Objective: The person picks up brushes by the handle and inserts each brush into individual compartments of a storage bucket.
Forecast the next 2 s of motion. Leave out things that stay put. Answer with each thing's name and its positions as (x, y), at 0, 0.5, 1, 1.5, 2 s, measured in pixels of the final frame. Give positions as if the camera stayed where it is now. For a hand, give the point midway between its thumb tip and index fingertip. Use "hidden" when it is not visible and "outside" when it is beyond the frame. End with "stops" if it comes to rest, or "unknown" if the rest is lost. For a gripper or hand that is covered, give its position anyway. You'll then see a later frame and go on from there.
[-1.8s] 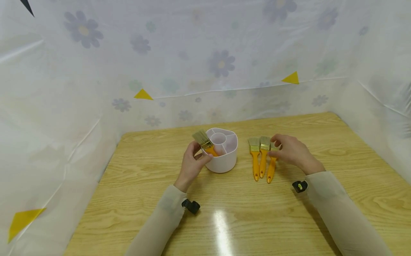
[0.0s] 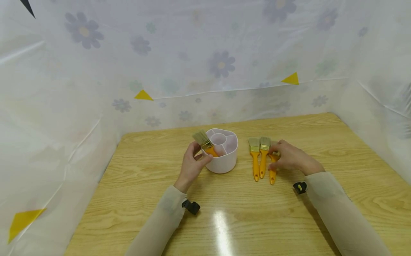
orange-handled paintbrush: (274, 161) (280, 160) (279, 159) (283, 159) (284, 158)
right hand: (270, 161) (276, 162) (278, 157) (281, 157) (283, 156)

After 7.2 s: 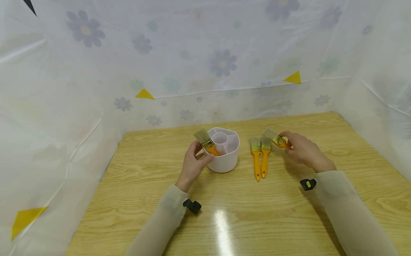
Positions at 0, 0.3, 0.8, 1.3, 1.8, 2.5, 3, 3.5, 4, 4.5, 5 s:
orange-handled paintbrush: (283, 144) (282, 144) (278, 143) (275, 142) (272, 141) (268, 141) (265, 142) (262, 140) (259, 139) (257, 138) (254, 136)
right hand: (284, 142) (283, 142) (278, 141) (275, 141) (273, 139) (269, 140) (266, 140) (263, 139) (260, 137) (257, 136) (254, 134)

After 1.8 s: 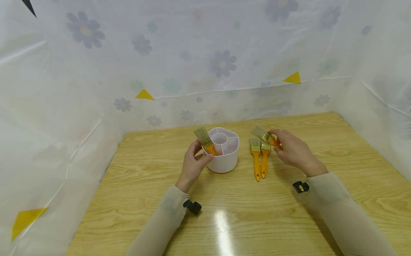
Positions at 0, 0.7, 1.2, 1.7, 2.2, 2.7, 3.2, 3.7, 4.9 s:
orange-handled paintbrush: (272, 142) (268, 141) (264, 142) (262, 141) (259, 139) (257, 138) (254, 137) (246, 134) (232, 132)
right hand: (273, 139) (269, 140) (265, 141) (263, 139) (260, 137) (257, 136) (254, 135) (246, 132) (231, 129)

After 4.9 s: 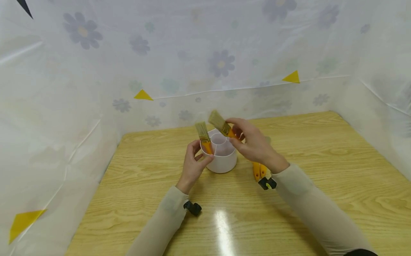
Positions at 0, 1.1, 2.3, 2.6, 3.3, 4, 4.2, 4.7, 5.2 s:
orange-handled paintbrush: (231, 133) (219, 133) (216, 135) (216, 138) (216, 141) (215, 143) (215, 144) stops
right hand: (229, 130) (217, 130) (215, 133) (214, 135) (213, 140) (213, 142) (213, 142) (213, 145) (215, 146)

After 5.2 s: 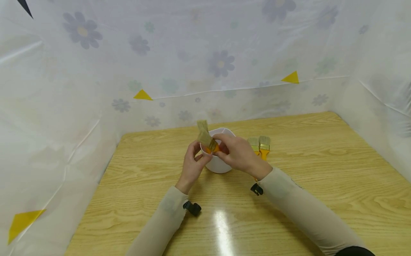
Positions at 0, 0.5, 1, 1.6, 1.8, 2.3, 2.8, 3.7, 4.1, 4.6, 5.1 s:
right hand: (215, 146) (215, 148) (215, 148) (214, 151) (214, 151) (216, 151) (216, 152) (219, 149) (223, 147) (229, 146) (235, 145)

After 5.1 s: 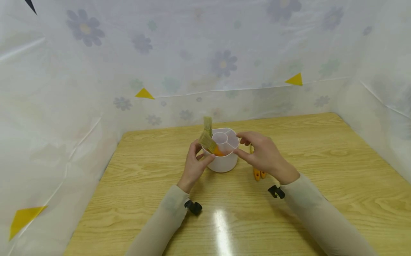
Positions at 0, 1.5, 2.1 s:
right hand: (237, 144) (251, 136) (253, 136)

